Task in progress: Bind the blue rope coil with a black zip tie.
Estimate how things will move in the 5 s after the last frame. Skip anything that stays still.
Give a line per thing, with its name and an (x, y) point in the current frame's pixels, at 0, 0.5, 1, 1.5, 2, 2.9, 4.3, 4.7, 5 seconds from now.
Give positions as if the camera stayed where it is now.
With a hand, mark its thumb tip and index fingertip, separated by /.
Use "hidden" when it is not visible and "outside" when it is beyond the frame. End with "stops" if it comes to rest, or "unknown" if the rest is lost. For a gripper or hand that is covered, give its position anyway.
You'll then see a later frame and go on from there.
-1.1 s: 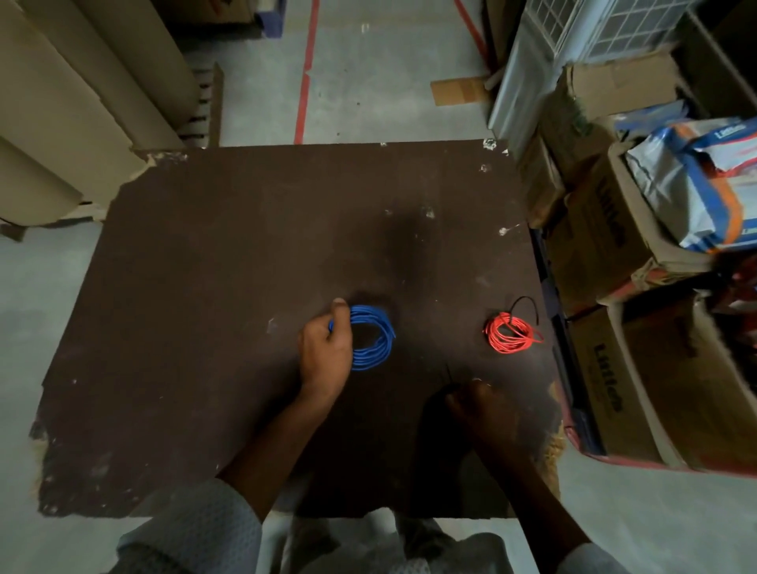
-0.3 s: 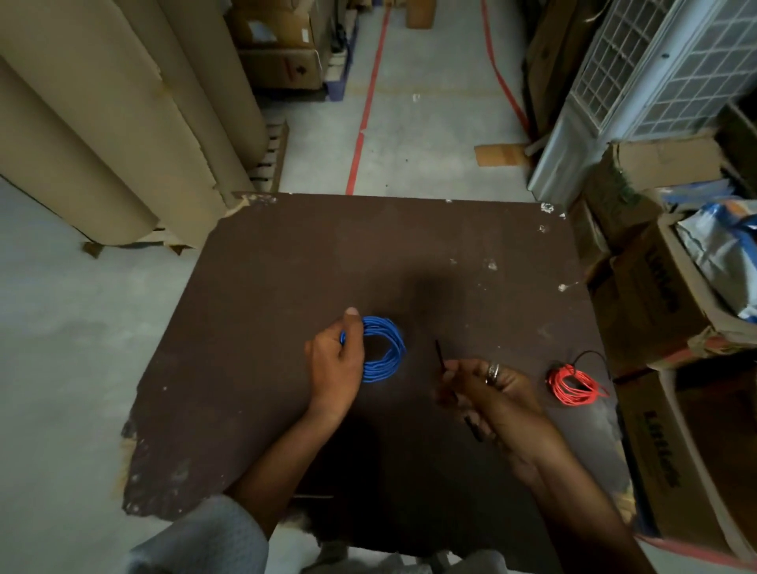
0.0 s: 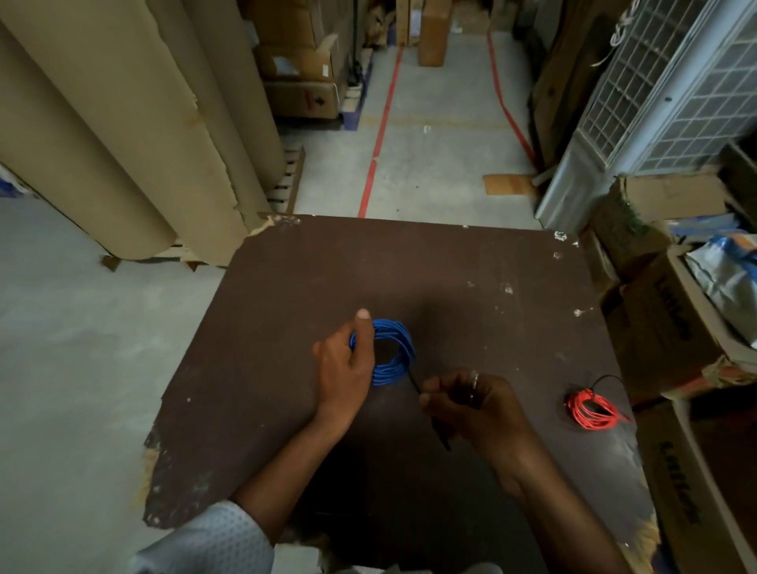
blue rope coil: (383, 352) (355, 353) (350, 364) (357, 371) (365, 376) (356, 378) (342, 344) stops
black zip tie: (427, 407) (385, 387) hidden hidden hidden (349, 325) (373, 309) stops
left hand: (363, 312)/(361, 356) (336, 317)/(348, 352) (332, 324)/(355, 351) (336, 329)/(359, 365) (330, 330)/(362, 355) (343, 329)/(361, 336) (363, 326)/(360, 314) (358, 329)/(357, 319) (358, 331)/(357, 321)
right hand: (428, 399)/(425, 394) (387, 374)/(377, 363) (378, 374)/(372, 360) (389, 364)/(380, 356) (383, 369)/(379, 349) (375, 362)/(367, 341) (388, 313)/(389, 298) stops

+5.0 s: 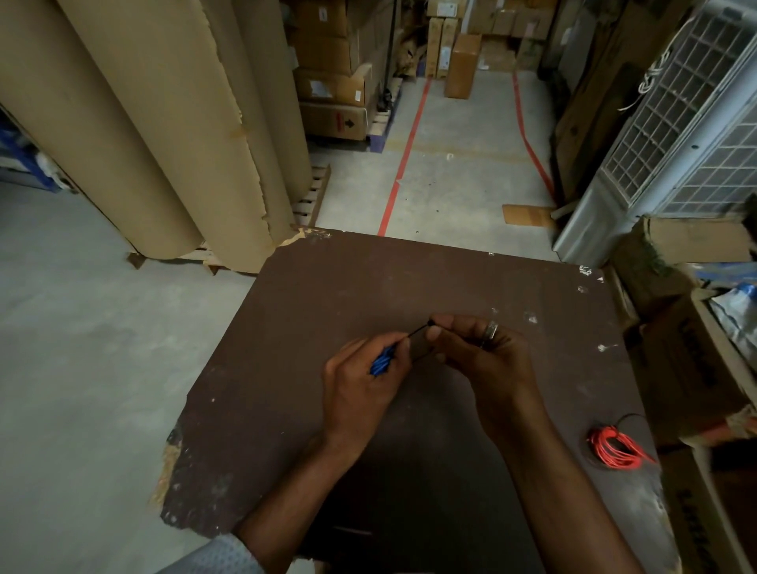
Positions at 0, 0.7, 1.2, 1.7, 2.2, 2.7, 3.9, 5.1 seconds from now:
blue rope coil: (383, 362) (385, 369) (384, 376) (399, 386) (407, 389) (444, 405) (545, 403) (602, 511)
black zip tie: (419, 330) (419, 339) (418, 350) (431, 343) (446, 326) (464, 341) (555, 340) (596, 460)
left hand: (403, 346)/(400, 336) (404, 353)/(401, 343) (405, 357)/(403, 347) (404, 341)/(411, 359) (406, 338)/(421, 358) (450, 367)/(452, 369) (545, 381)/(546, 373) (590, 491)/(580, 490)
right hand: (436, 335)/(434, 321) (431, 344)/(430, 333) (433, 347)/(427, 350) (446, 328)/(441, 335) (488, 289)/(476, 292) (479, 286)/(475, 280) (554, 322)/(551, 342) (617, 512)/(626, 501)

